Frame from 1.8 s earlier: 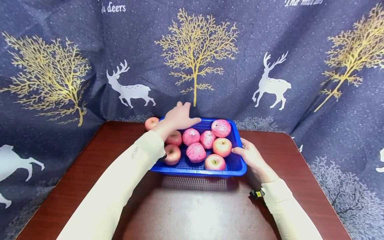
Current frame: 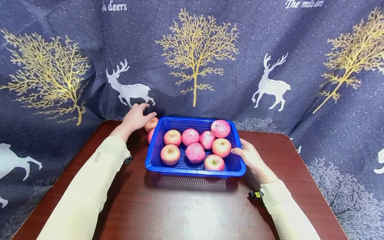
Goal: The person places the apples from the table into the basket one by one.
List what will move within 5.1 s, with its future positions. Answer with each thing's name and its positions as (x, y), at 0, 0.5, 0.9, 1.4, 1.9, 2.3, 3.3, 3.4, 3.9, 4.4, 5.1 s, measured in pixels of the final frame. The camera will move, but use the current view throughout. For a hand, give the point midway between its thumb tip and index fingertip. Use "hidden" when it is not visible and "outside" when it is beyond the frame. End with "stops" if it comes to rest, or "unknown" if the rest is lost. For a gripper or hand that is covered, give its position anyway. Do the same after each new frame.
left hand: (151, 108) (152, 113) (153, 116) (155, 119) (155, 120) (156, 122) (157, 132) (158, 133) (161, 136) (160, 135) (158, 134)

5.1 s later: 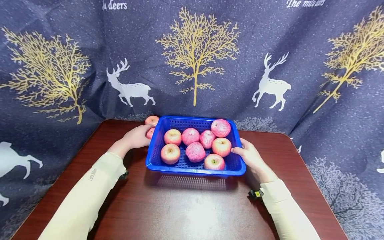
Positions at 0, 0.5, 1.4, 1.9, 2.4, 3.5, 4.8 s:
red apple: (151, 133) (147, 131) (137, 121) (137, 114) (144, 111) (163, 115) (177, 129)
left hand: (158, 133) (150, 131) (138, 119) (137, 111) (145, 108) (164, 113) (179, 127)

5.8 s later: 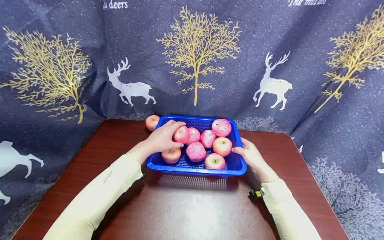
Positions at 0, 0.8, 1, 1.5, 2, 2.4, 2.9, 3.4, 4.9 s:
left hand: (184, 135) (186, 139) (187, 140) (187, 140) (184, 135) (176, 125) (163, 112) (156, 108) (155, 117)

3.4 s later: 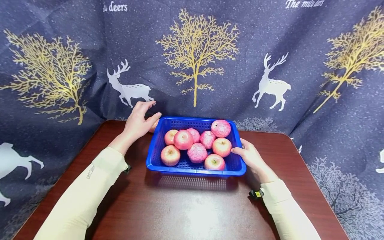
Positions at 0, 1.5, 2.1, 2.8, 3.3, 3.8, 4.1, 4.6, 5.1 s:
yellow-red apple: (153, 125) (153, 122) (156, 123) (156, 123) (156, 123) (155, 122) (152, 120) (147, 112) (145, 108)
left hand: (156, 109) (155, 118) (159, 119) (160, 121) (160, 121) (159, 121) (156, 118) (150, 108) (147, 104)

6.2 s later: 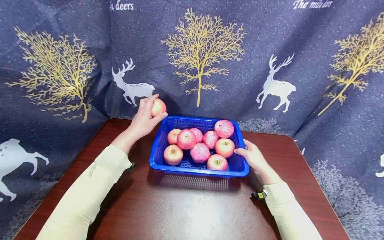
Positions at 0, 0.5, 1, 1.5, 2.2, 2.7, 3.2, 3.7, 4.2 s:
yellow-red apple: (158, 108) (164, 112) (172, 117) (181, 124) (196, 129) (199, 134) (206, 135) (211, 136) (211, 137)
left hand: (161, 104) (167, 109) (176, 115) (186, 123) (202, 129) (206, 136) (213, 138) (217, 137) (214, 141)

